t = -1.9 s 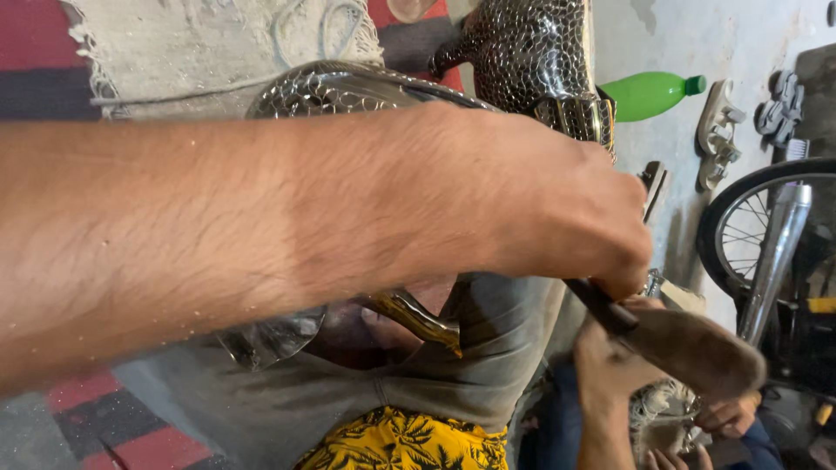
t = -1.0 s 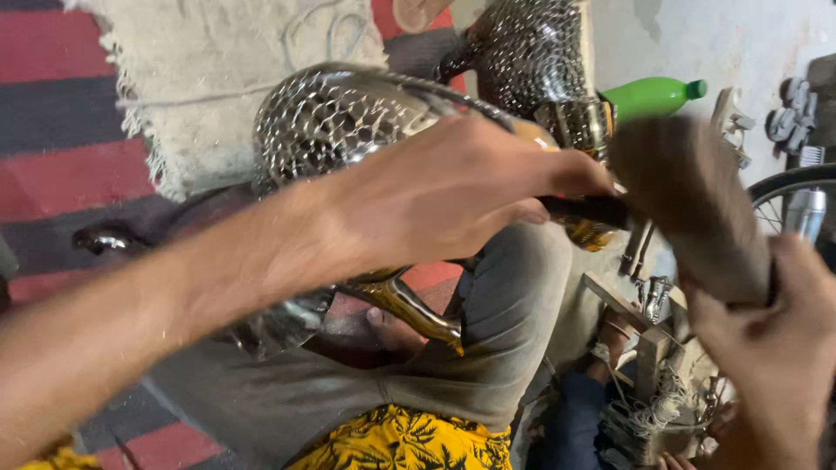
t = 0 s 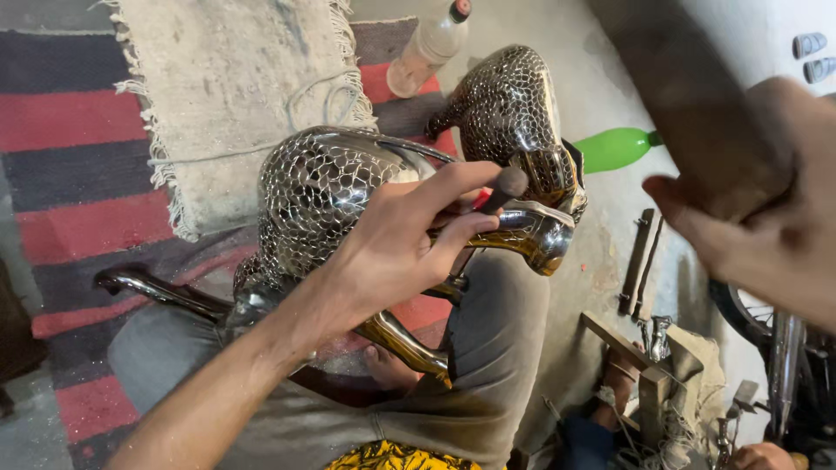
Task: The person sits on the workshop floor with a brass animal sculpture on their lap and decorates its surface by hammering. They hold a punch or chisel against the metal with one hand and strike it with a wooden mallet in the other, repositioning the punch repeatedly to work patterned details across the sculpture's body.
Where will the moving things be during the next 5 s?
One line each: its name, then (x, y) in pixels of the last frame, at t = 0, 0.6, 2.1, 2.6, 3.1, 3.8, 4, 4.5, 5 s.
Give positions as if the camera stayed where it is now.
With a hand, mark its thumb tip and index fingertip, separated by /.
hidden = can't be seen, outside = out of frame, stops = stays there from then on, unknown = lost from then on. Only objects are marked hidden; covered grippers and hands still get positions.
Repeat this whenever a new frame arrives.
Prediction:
dark wooden mallet stick: (690, 104) (626, 252) (735, 412) (746, 332) (782, 222) (662, 52) (656, 55) (594, 156) (702, 266)
metal punch with red band: (499, 195) hidden (569, 312) (577, 196) (470, 176) (467, 176) (478, 173) (518, 201) (568, 257)
left hand: (486, 222)/(494, 170) (507, 258)/(568, 236) (544, 272)/(592, 311) (536, 219)/(587, 186) (481, 212)/(469, 166) (475, 211)/(465, 159) (482, 217)/(480, 166) (500, 223)/(520, 169) (526, 257)/(594, 238)
right hand: (670, 218)/(697, 172) (681, 285)/(700, 267) (652, 332)/(674, 340) (659, 303)/(699, 301) (743, 229)/(750, 201) (693, 156)/(667, 106) (695, 162)/(684, 121) (695, 213)/(712, 189) (690, 286)/(700, 283)

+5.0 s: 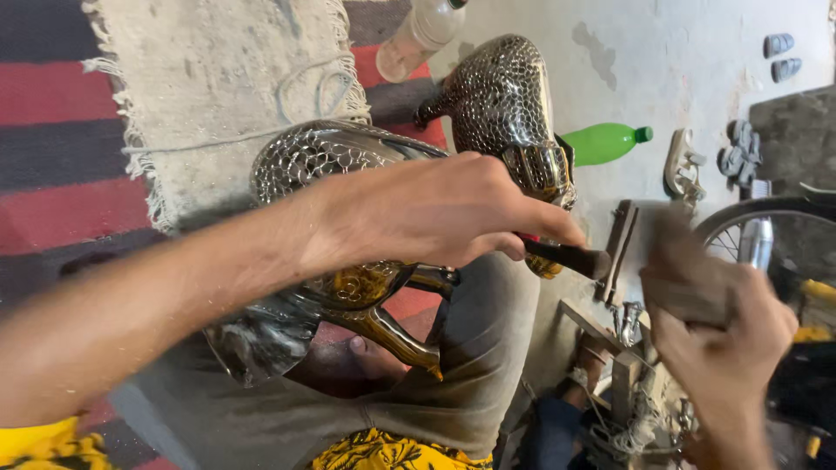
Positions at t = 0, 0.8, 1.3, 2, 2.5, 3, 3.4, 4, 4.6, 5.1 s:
dark wooden mallet stick: (679, 261) (622, 361) (752, 335) (672, 289) (761, 271) (687, 107) (524, 163) (511, 110) (733, 76) (632, 111)
metal punch with red band: (562, 255) (555, 313) (568, 269) (563, 253) (517, 191) (490, 191) (445, 219) (443, 180) (454, 195) (502, 214)
left hand: (520, 253)/(587, 236) (533, 272)/(590, 315) (522, 270)/(593, 262) (516, 255)/(587, 238) (502, 230)/(516, 165) (481, 222)/(488, 179) (457, 226)/(439, 199) (461, 209)/(447, 171) (464, 221)/(455, 178) (487, 232)/(501, 193)
right hand: (668, 280)/(677, 277) (608, 323)/(634, 325) (643, 330)/(655, 337) (649, 308)/(680, 312) (675, 289)/(686, 276) (678, 183)/(688, 175) (654, 178)/(651, 143) (654, 171)/(649, 113) (644, 158)/(659, 140) (670, 247)/(689, 203)

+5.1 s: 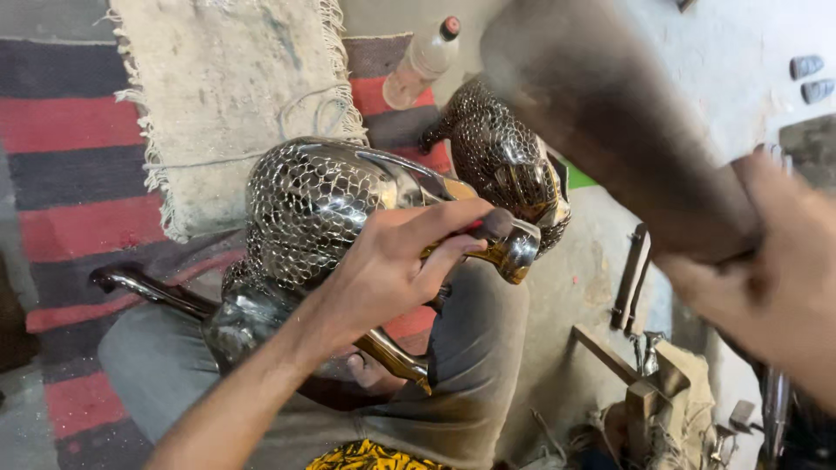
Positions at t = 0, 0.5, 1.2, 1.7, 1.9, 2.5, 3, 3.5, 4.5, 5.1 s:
dark wooden mallet stick: (620, 131) (593, 284) (671, 254) (764, 202) (593, 212) (497, 197) (526, 150) (739, 105) (557, 188) (752, 260)
metal punch with red band: (486, 227) (522, 266) (503, 223) (490, 219) (478, 222) (447, 229) (440, 202) (444, 198) (479, 227) (523, 256)
left hand: (473, 246)/(484, 207) (487, 263)/(541, 252) (486, 248)/(513, 204) (475, 237)/(496, 203) (471, 236)/(488, 204) (451, 236)/(450, 219) (454, 225)/(441, 192) (459, 220)/(445, 189) (483, 239)/(490, 210) (477, 249)/(527, 237)
right hand: (666, 264)/(684, 220) (631, 302)/(650, 288) (581, 307)/(595, 310) (681, 270)/(707, 259) (687, 263)/(706, 227) (646, 227)/(648, 197) (665, 256)/(667, 200) (655, 199)/(660, 156) (665, 233)/(688, 209) (665, 260)/(681, 265)

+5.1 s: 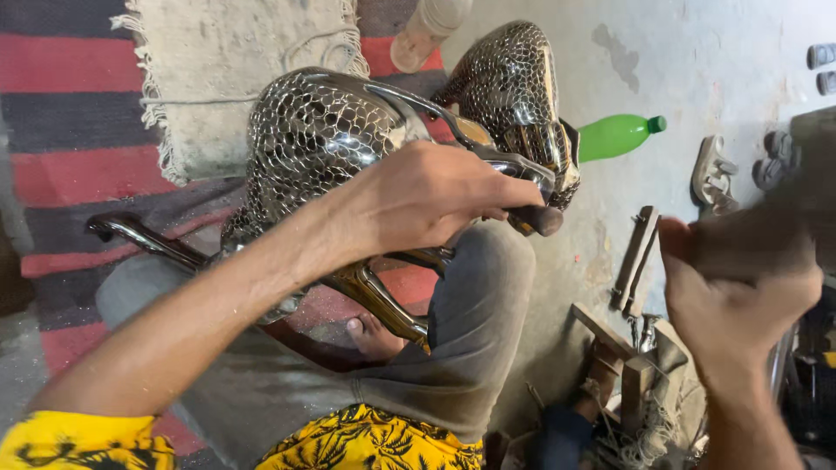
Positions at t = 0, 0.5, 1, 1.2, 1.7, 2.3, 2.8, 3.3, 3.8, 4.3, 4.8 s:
dark wooden mallet stick: (764, 228) (689, 308) (596, 268) (715, 240) (674, 158) (626, 129) (578, 176) (570, 196) (696, 175) (675, 265) (685, 379)
metal punch with red band: (530, 215) (538, 249) (539, 259) (519, 185) (481, 181) (454, 205) (416, 188) (374, 168) (328, 147) (483, 196) (522, 262)
left hand: (483, 209)/(536, 194) (466, 216)/(543, 227) (505, 218)/(554, 234) (504, 200)/(531, 162) (472, 193)/(489, 159) (448, 207)/(455, 185) (455, 200)/(451, 168) (463, 218)/(466, 197) (347, 168)/(326, 116) (448, 221)/(500, 176) (439, 237)/(528, 262)
right hand: (674, 229)/(690, 234) (625, 248)/(652, 266) (582, 263)/(601, 269) (591, 268)/(606, 276) (679, 232)/(704, 213) (688, 195)/(711, 148) (704, 198)/(715, 168) (676, 222)/(697, 188) (650, 218)/(650, 213) (606, 302)/(626, 271) (583, 339)/(610, 336)

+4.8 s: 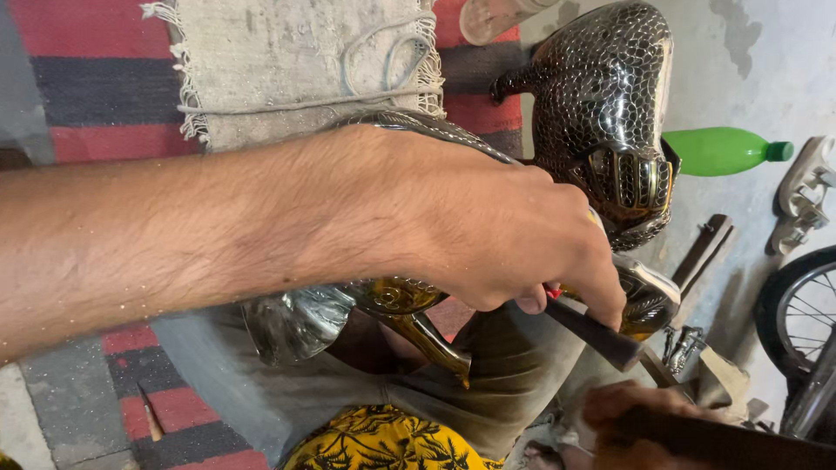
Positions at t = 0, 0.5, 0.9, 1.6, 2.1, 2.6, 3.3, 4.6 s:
dark wooden mallet stick: (731, 444) (670, 322) (826, 280) (591, 139) (654, 124) (805, 340) (744, 423) (736, 374)
metal punch with red band: (588, 329) (587, 306) (490, 198) (493, 198) (517, 197) (549, 248) (569, 314) (578, 325)
left hand: (496, 281)/(594, 326) (522, 261)/(614, 289) (492, 234)/(498, 168) (490, 231)/(492, 165) (498, 235)/(516, 172) (519, 272)/(571, 223) (499, 266)/(582, 307) (513, 286)/(603, 317)
right hand: (624, 373)/(655, 376) (607, 370)/(643, 361) (756, 309)/(765, 277) (699, 206)/(705, 150) (711, 263)/(732, 235) (712, 341)/(714, 350) (610, 349)/(632, 358) (599, 340)/(602, 353)

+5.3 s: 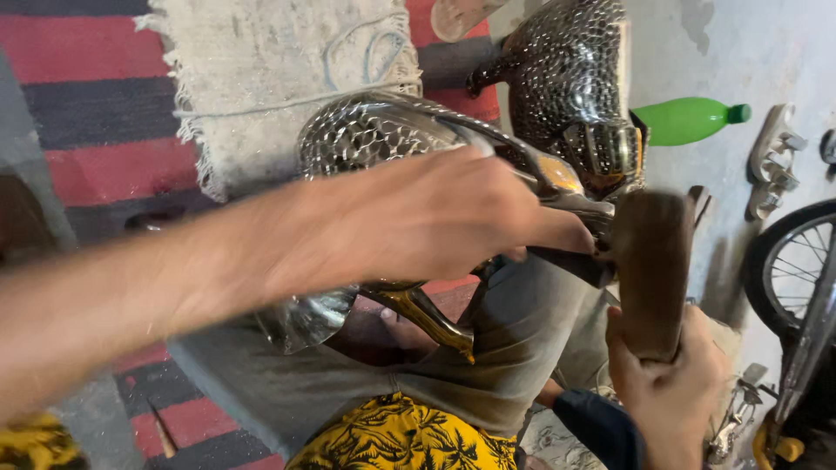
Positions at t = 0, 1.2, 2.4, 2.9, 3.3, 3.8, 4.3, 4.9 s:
dark wooden mallet stick: (650, 272) (679, 231) (713, 332) (686, 325) (756, 296) (613, 202) (811, 172) (471, 84)
metal punch with red band: (570, 264) (532, 223) (576, 248) (575, 273) (577, 251) (540, 230) (454, 186) (464, 189)
left hand: (508, 223)/(598, 235) (499, 242)/(521, 212) (530, 260)/(604, 240) (514, 254)/(593, 265) (520, 244)/(592, 233) (502, 232)/(559, 208) (469, 212)/(450, 172) (469, 212)/(460, 186)
right hand: (622, 318)/(646, 327) (690, 285)/(713, 263) (575, 298)/(586, 305) (620, 295)/(636, 311) (651, 292)/(673, 301) (674, 279)/(707, 274) (696, 213)/(701, 223) (702, 177)/(694, 135)

